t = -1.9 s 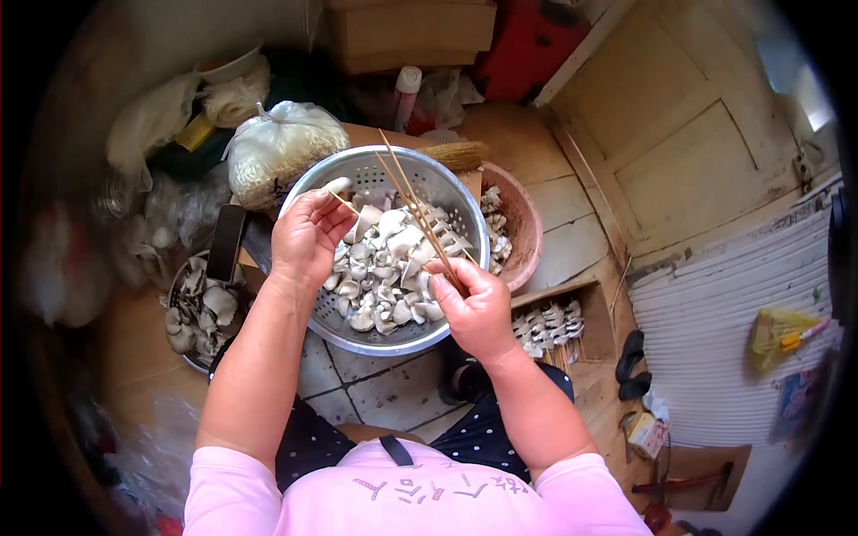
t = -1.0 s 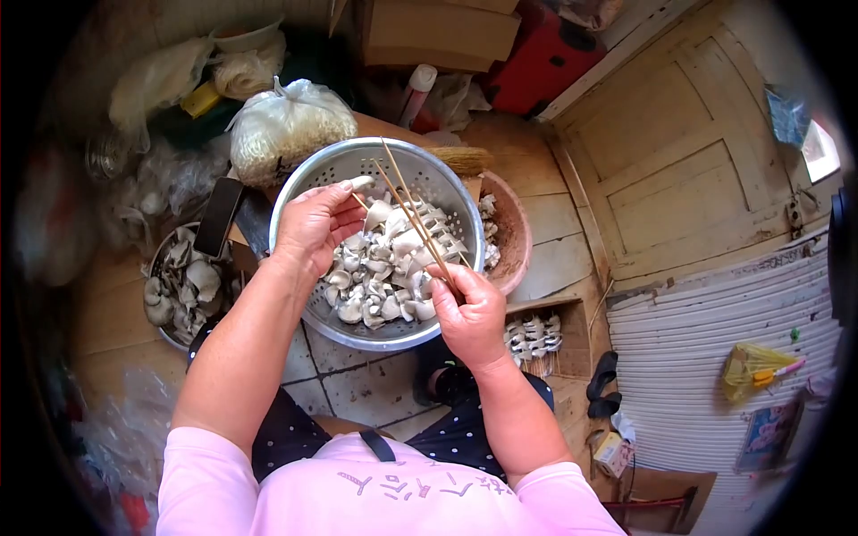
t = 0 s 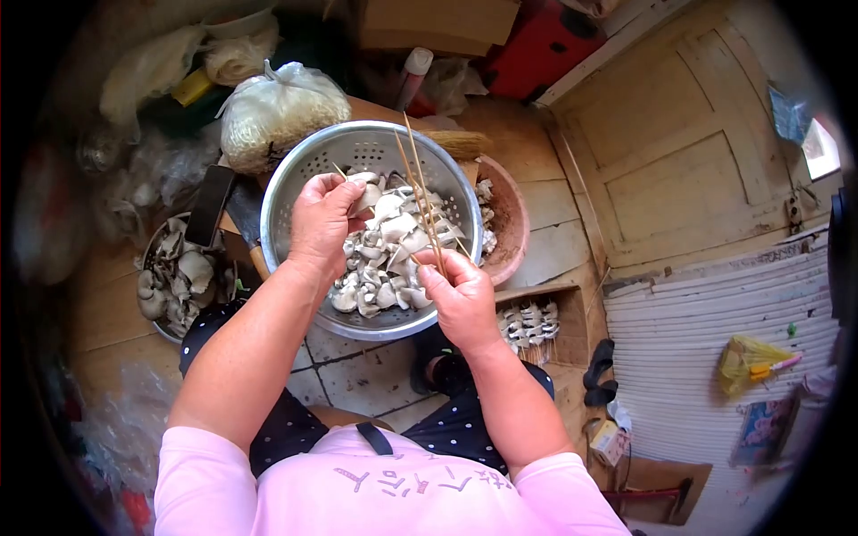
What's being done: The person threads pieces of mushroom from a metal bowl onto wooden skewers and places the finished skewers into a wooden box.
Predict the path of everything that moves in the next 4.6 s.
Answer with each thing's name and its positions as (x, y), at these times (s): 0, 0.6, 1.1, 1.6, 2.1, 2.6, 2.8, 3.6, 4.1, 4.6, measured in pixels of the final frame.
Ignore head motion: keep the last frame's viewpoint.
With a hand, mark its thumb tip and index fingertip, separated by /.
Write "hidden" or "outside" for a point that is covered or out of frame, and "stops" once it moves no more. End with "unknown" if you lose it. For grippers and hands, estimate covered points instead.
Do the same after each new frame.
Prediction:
wooden skewer loaded with mushrooms: (389, 222) (443, 215) (443, 215) (443, 215) (443, 215) (443, 215) (443, 215) (443, 215) (443, 215) hidden
wooden skewer: (418, 200) (486, 175) (453, 202) (451, 195) (409, 213) (397, 224) (397, 224) (402, 227) (395, 220) (403, 215)
bare wooden skewer: (424, 192) (489, 172) (453, 200) (452, 193) (408, 209) (397, 219) (399, 219) (403, 218) (393, 210) (405, 203)
pale mushroom piece: hidden hidden hidden hidden hidden (353, 165) (351, 164) (367, 180) (414, 240) (428, 228)
left hand: (360, 181)/(351, 182) (361, 179)/(349, 172) (359, 183)/(351, 175) (346, 282)/(344, 279) (364, 238)/(362, 237) (339, 171)/(344, 167) (336, 169)/(343, 166) (355, 189)/(361, 187) (403, 248)/(406, 241) (350, 287)/(347, 281)
right hand: (424, 269)/(417, 261) (479, 230)/(473, 222) (471, 244)/(466, 239) (480, 242)/(474, 237) (450, 261)/(447, 264) (443, 271)/(435, 269) (441, 273)/(434, 266) (442, 273)/(437, 268) (428, 266)/(428, 261) (442, 259)/(435, 252)

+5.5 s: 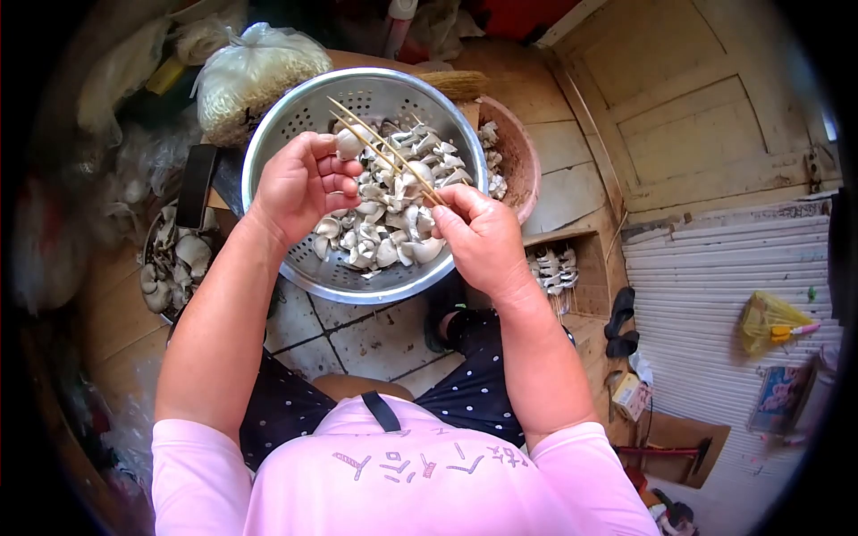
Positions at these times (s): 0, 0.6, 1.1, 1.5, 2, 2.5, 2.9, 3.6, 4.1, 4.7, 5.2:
wooden skewer: (390, 163) (378, 176) (379, 172) (390, 177) (381, 162) (385, 165) (385, 170) (381, 172) (390, 185) (400, 159) (389, 171)
bare wooden skewer: (387, 150) (379, 164) (380, 162) (387, 161) (384, 150) (386, 154) (387, 157) (379, 159) (387, 168) (400, 144) (388, 159)
pale mushroom piece: (417, 176) (408, 186) (409, 184) (417, 187) (413, 177) (418, 179) (419, 183) (415, 186) (424, 192) (431, 172) (422, 183)
pale mushroom piece: (349, 142) (317, 125) (315, 121) (338, 133) (385, 171) (398, 170) (399, 174) (397, 180) (405, 186) (413, 164) hidden
pale mushroom piece: hidden hidden hidden hidden hidden hidden (342, 171) (315, 121) (346, 143) (391, 154) (384, 169)
left hand: (331, 139)/(351, 150) (301, 120)/(318, 127) (306, 117)/(318, 125) (338, 132)/(342, 142) (377, 161)/(381, 173) (354, 259)/(351, 252) (334, 152)/(348, 162) (307, 117)/(318, 119) (339, 141)/(341, 147) (358, 147)/(356, 153) (361, 235)/(353, 232)
right hand: (437, 212)/(428, 203) (433, 221)/(425, 215) (433, 219)/(426, 215) (438, 220)/(430, 215) (429, 211)/(422, 209) (432, 214)/(426, 211) (438, 221)/(429, 217) (435, 224)/(426, 220) (443, 225)/(437, 221) (445, 208)/(438, 207) (440, 216)/(435, 212)

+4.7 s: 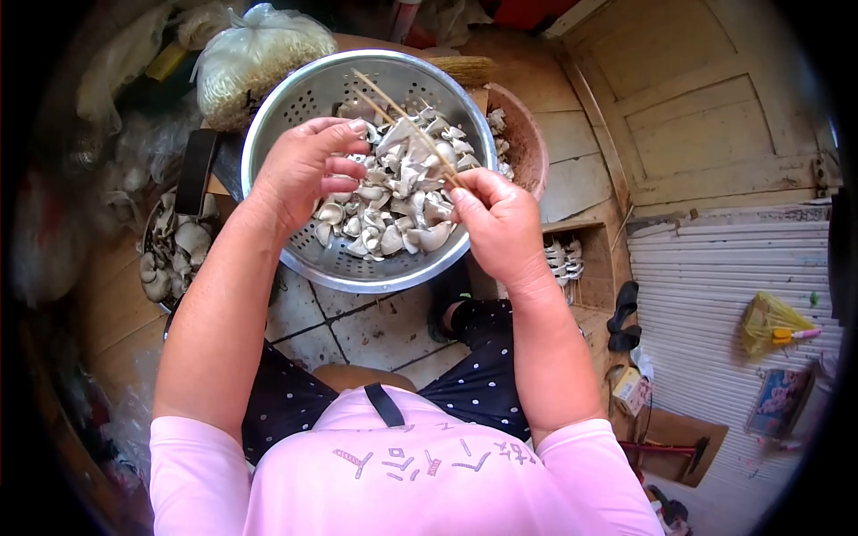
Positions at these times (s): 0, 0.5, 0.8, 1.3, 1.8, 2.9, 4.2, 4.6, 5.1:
wooden skewer: (409, 142) (397, 155) (396, 160) (393, 160) (395, 161) (396, 161) (403, 148) (401, 153) (397, 152)
bare wooden skewer: (409, 126) (396, 141) (397, 148) (393, 150) (394, 151) (396, 150) (404, 136) (400, 141) (397, 143)
pale mushroom piece: (441, 157) (432, 168) (433, 173) (428, 173) (430, 174) (433, 173) (441, 161) (437, 165) (433, 168)
pale mushroom piece: (399, 137) (392, 152) (393, 157) (387, 157) (388, 158) hidden hidden hidden hidden
pale mushroom piece: hidden hidden hidden hidden hidden (332, 110) (375, 127) (371, 132) (368, 133)
left hand: (364, 129)/(362, 135) (366, 222)/(356, 218) (341, 240)/(340, 232) (363, 227)/(371, 223) (345, 212)/(347, 207) (325, 101)/(322, 93) (361, 208)/(355, 205) (355, 229)/(353, 225) (350, 185)/(348, 182)
right hand: (455, 194)/(448, 193) (450, 202)/(445, 198) (451, 209)/(446, 200) (447, 210)/(443, 200) (449, 210)/(445, 200) (453, 209)/(449, 202) (458, 196)/(452, 190) (455, 200)/(451, 192) (453, 202)/(451, 193)

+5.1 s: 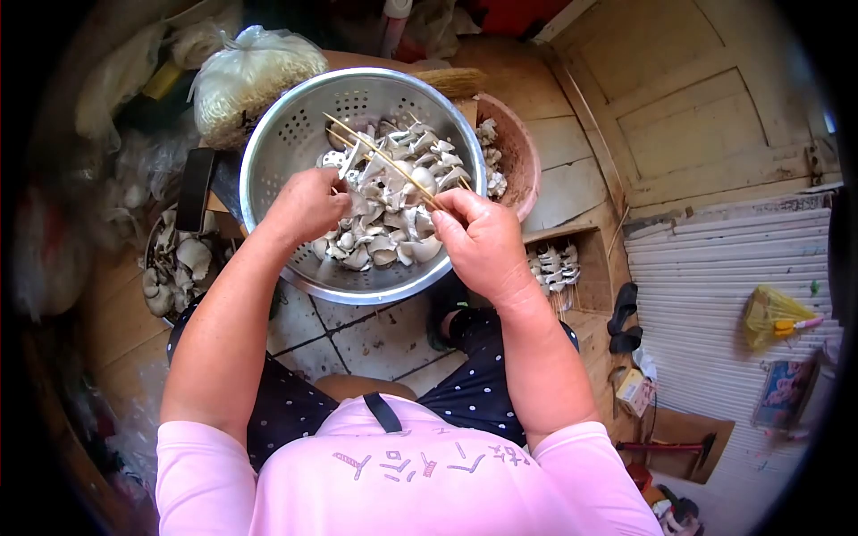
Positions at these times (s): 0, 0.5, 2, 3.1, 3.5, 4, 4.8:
wooden skewer: (385, 169) (384, 166) (383, 174) (381, 181) (404, 149) (441, 152) (444, 157)
bare wooden skewer: (385, 159) (385, 159) (383, 162) (376, 167) (405, 140) (454, 135) (460, 137)
pale mushroom piece: (420, 182) (422, 182) (422, 187) (414, 187) (437, 169) hidden hidden
pale mushroom piece: (357, 151) (353, 153) (357, 154) (369, 171) (389, 143) hidden hidden
pale mushroom piece: hidden (321, 147) (327, 143) (345, 147) (372, 126) hidden hidden
left hand: (343, 201)/(341, 198) (318, 148)/(323, 144) (332, 133)/(336, 147) (356, 156)/(354, 151) (352, 140)/(349, 141) (342, 139)/(340, 137) (365, 179)/(364, 172)
right hand: (440, 215)/(438, 205) (442, 216)/(440, 208) (442, 216)/(440, 209) (436, 220)/(432, 211) (452, 205)/(446, 197) (483, 181)/(475, 175) (497, 180)/(489, 178)

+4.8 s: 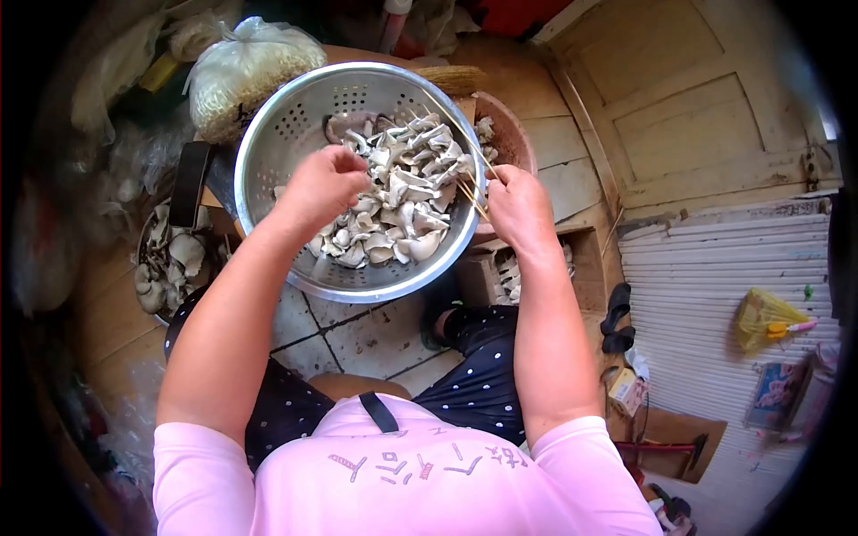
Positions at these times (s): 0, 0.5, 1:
bare wooden skewer: (461, 135) (424, 132) (424, 145)
left hand: (365, 175)/(363, 169) (400, 194)/(385, 198) (386, 167)/(386, 145)
right hand: (497, 179)/(489, 177) (475, 194)/(466, 184) (476, 197)/(469, 195)

